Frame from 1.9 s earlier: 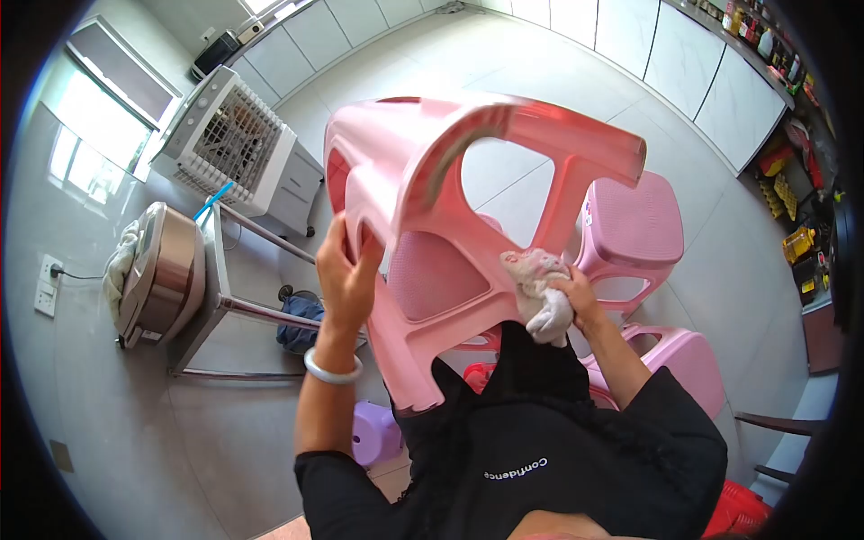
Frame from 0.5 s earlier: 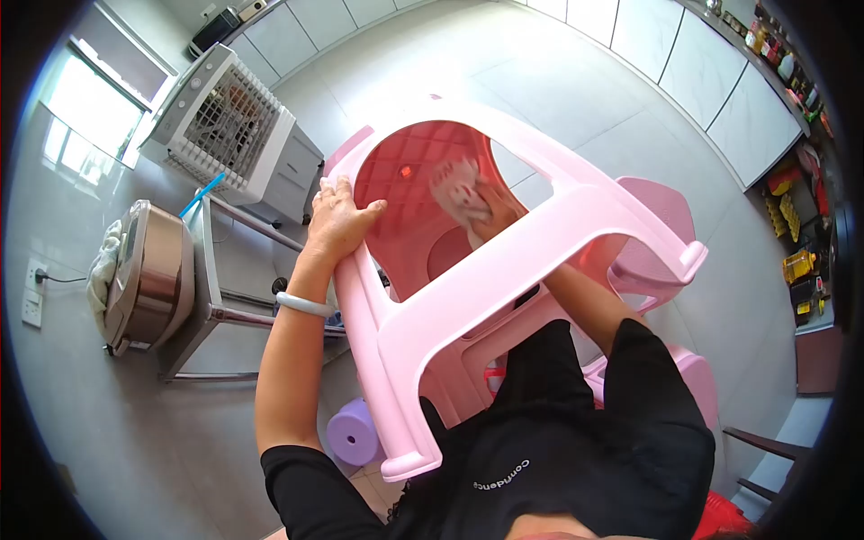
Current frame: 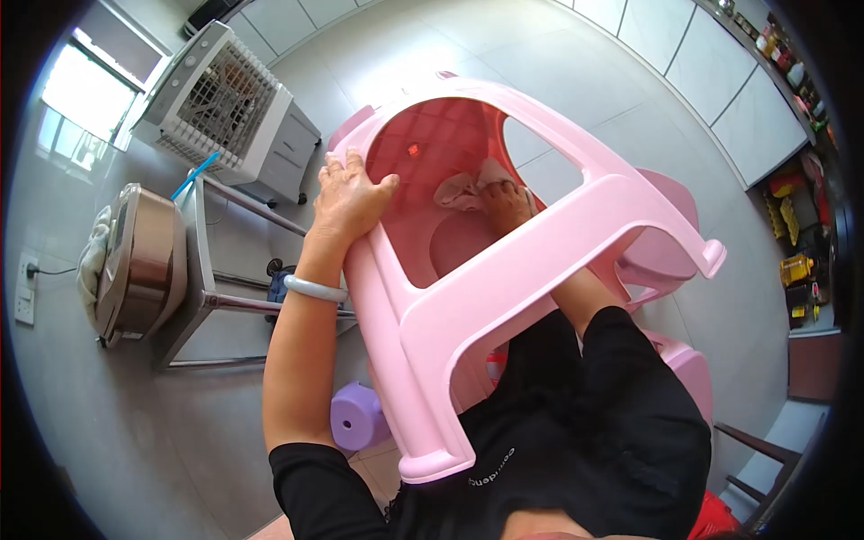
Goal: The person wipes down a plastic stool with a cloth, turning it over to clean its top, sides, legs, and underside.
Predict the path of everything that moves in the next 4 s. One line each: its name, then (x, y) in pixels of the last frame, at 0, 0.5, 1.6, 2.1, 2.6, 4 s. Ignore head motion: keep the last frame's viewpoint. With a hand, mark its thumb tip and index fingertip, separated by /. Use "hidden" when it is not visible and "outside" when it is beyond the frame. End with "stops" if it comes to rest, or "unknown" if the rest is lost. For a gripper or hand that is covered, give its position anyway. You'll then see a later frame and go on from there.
white cloth with pink print: (470, 189) (571, 288) (481, 362) (537, 307) (477, 229) hidden
right hand: (488, 205)/(485, 190) (571, 308)/(570, 288) (465, 358)/(452, 354) (556, 299)/(552, 291) (486, 215)/(480, 199) (403, 283)/(393, 267)

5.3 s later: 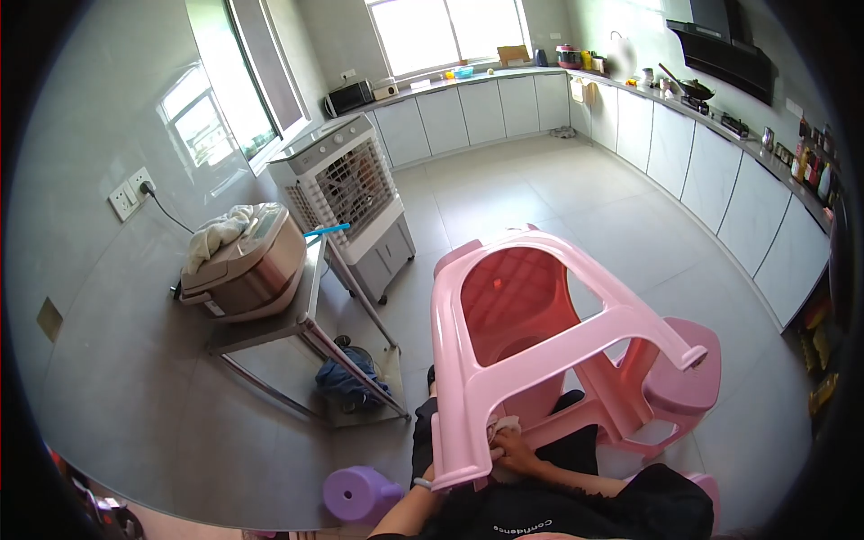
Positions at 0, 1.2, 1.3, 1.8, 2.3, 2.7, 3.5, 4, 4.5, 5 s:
white cloth with pink print: (504, 439) (472, 397) (471, 399) (505, 397) (532, 295) (534, 319) (533, 324) (494, 347) (502, 427) (590, 386)
left hand: (461, 424)/(471, 415) (524, 258)/(520, 294) (536, 262)/(526, 295) (504, 304)/(503, 296) (480, 293)/(480, 283) (487, 293)/(484, 289) (482, 298)/(478, 292) (484, 298)/(478, 295) (479, 298)/(482, 290) (473, 301)/(483, 296)
right hand: (491, 458)/(487, 445) (466, 396)/(463, 355) (463, 394)/(462, 355) (508, 402)/(507, 371) (536, 313)/(537, 297) (540, 342)/(538, 327) (545, 338)/(549, 323) (474, 361)/(472, 354) (513, 451)/(504, 441) (603, 397)/(606, 372)

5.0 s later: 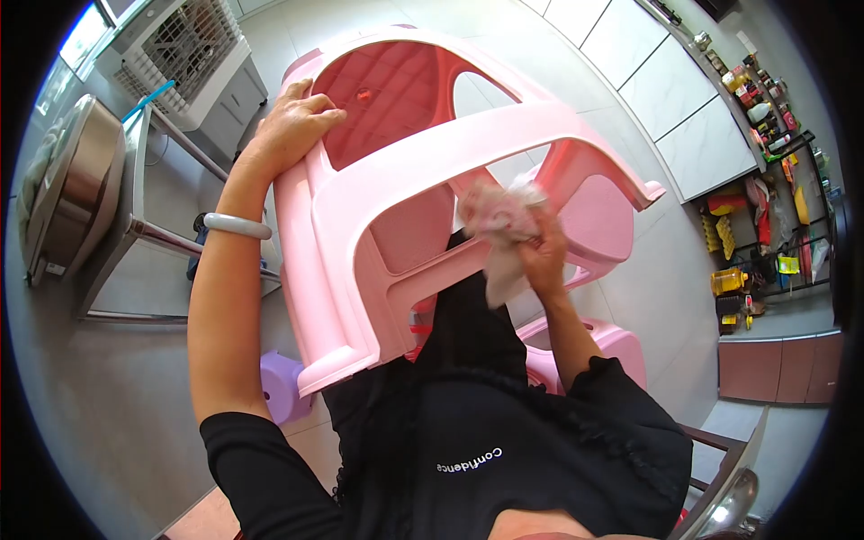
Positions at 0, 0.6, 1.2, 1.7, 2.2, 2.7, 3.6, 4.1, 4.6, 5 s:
light pink plastic stool: (432, 182) (436, 172) (430, 182) (425, 180) (428, 178) (442, 180) (439, 183) (445, 186) (456, 183) (456, 85)
white cloth with pink print: (501, 229) (497, 206) (392, 68) (400, 108) (405, 138) (425, 160) (496, 247) (485, 217) (506, 214) (526, 138)
left hand: (324, 126)/(340, 117) (333, 119)/(340, 115) (341, 130)/(335, 87) (344, 134)/(340, 100) (349, 133)/(348, 107) (346, 131)/(341, 102) (292, 112)/(310, 118) (282, 119)/(304, 116) (280, 113)/(305, 110) (204, 29)/(258, 24)
right hand: (518, 243)/(520, 212) (512, 206)/(523, 180) (406, 62)/(423, 37) (361, 129)/(349, 105) (408, 156)/(408, 136) (373, 264)/(365, 243) (519, 256)/(503, 204) (545, 158)/(505, 134) (543, 174)/(515, 143) (584, 194)/(556, 125)

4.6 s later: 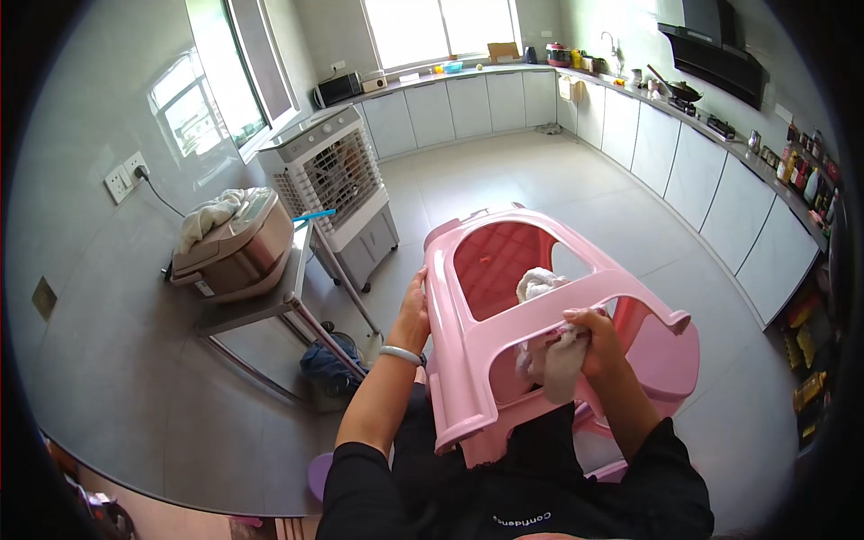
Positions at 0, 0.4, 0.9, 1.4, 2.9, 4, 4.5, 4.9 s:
light pink plastic stool: (529, 324) (525, 263) (485, 199) (490, 233) (467, 282) (466, 293) (461, 287) (455, 291)
white cloth with pink print: (551, 337) (558, 291) (543, 330) hidden (525, 370) (573, 317) (525, 219) (519, 185)
left hand: (424, 265)/(440, 266) (387, 199)/(419, 206) (358, 167)/(385, 154) (431, 277)/(437, 296) (421, 337)/(442, 326) (460, 363)/(439, 327) (497, 379)/(469, 349) (496, 378)/(468, 348)
right hand: (571, 311)/(559, 295) (589, 318)/(579, 281) (555, 320)/(552, 301) (559, 294)/(552, 288) (501, 386)/(522, 365) (566, 329)/(567, 310) (532, 240)/(524, 213) (520, 196)/(512, 183)

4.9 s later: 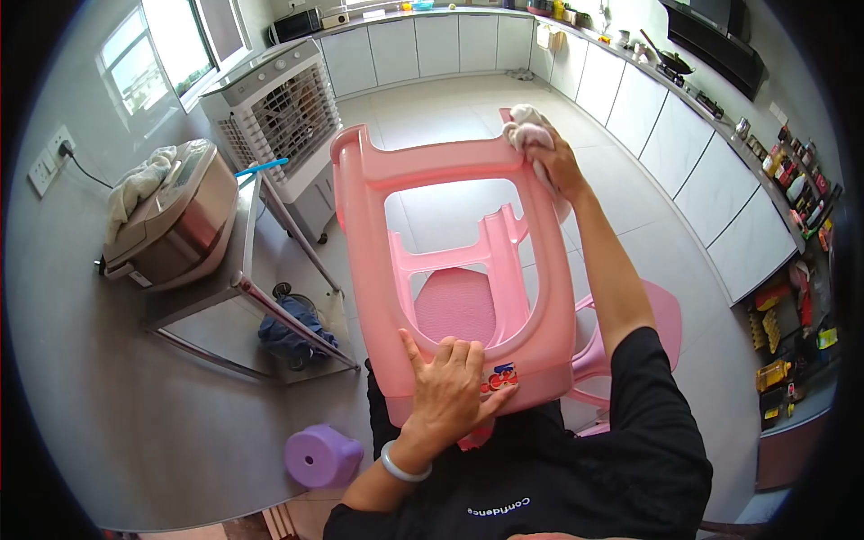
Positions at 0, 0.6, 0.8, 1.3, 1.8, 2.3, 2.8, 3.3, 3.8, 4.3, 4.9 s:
light pink plastic stool: (456, 277) (443, 275) (438, 277) (448, 268) (464, 274) (479, 271) (490, 266) (473, 267) (490, 261) (496, 274) (447, 271)
white cloth with pink print: (532, 139) (459, 146) (351, 169) (363, 242) (402, 172) (551, 180) (583, 362) (567, 371) (579, 382) (622, 334) (541, 285)
left hand: (511, 388)/(476, 351) (512, 382)/(482, 348) (519, 377)/(488, 346) (507, 358)/(480, 326) (513, 355)/(488, 328) (514, 349)/(493, 320) (515, 349)/(493, 322) (509, 337)/(478, 332) (504, 351)/(476, 363) (396, 342)/(408, 364) (383, 317)/(409, 325)
right hand: (532, 153)/(522, 136) (427, 178)/(417, 155) (334, 195)/(325, 174) (341, 307)/(328, 279) (383, 208)/(366, 176) (553, 180)/(551, 162) (579, 367)/(585, 346) (556, 328)/(549, 316) (570, 339)/(563, 323) (610, 329)/(618, 304) (533, 297)/(539, 259)

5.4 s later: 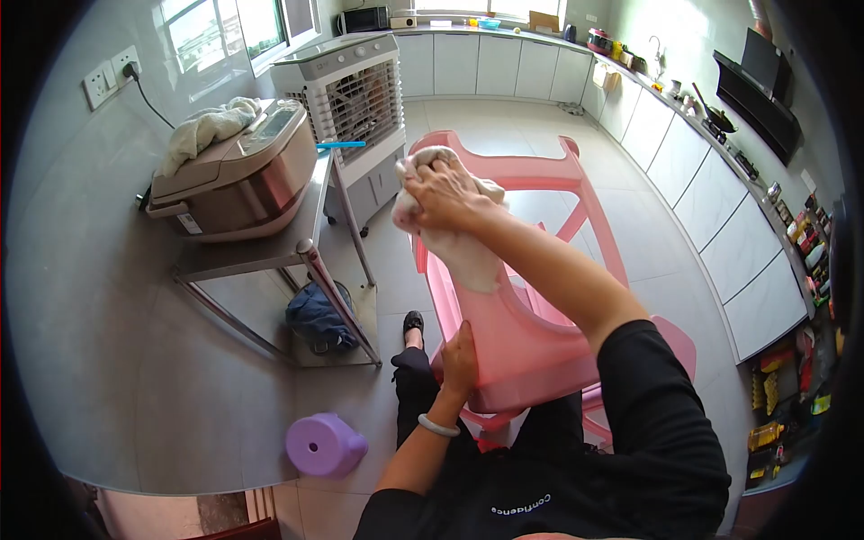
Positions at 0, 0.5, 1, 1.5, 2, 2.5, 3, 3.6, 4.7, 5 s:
light pink plastic stool: (516, 277) (505, 276) (513, 280) (511, 279) (514, 285) (530, 284) (533, 268) (524, 284) (540, 274) (528, 265)
white cloth with pink print: (443, 209) (492, 179) (567, 196) (601, 324) (470, 238) (557, 220) (527, 331) (639, 304) (588, 394) (586, 385)
left hand: (465, 324)/(478, 338) (450, 337)/(454, 323) (450, 333)/(464, 326) (447, 333)/(466, 328) (450, 331)/(471, 330) (463, 319)/(484, 339) (467, 329)/(477, 335) (456, 326)/(468, 324) (531, 321)/(504, 292) (622, 358)/(615, 310)
right hand: (421, 214)/(413, 181) (484, 166)/(485, 133) (565, 184)/(565, 165) (591, 352)/(596, 318) (472, 236)/(458, 213) (557, 201)/(547, 175) (509, 409)/(485, 396) (642, 300)/(634, 279) (596, 336)/(584, 325) (594, 354)/(581, 344)

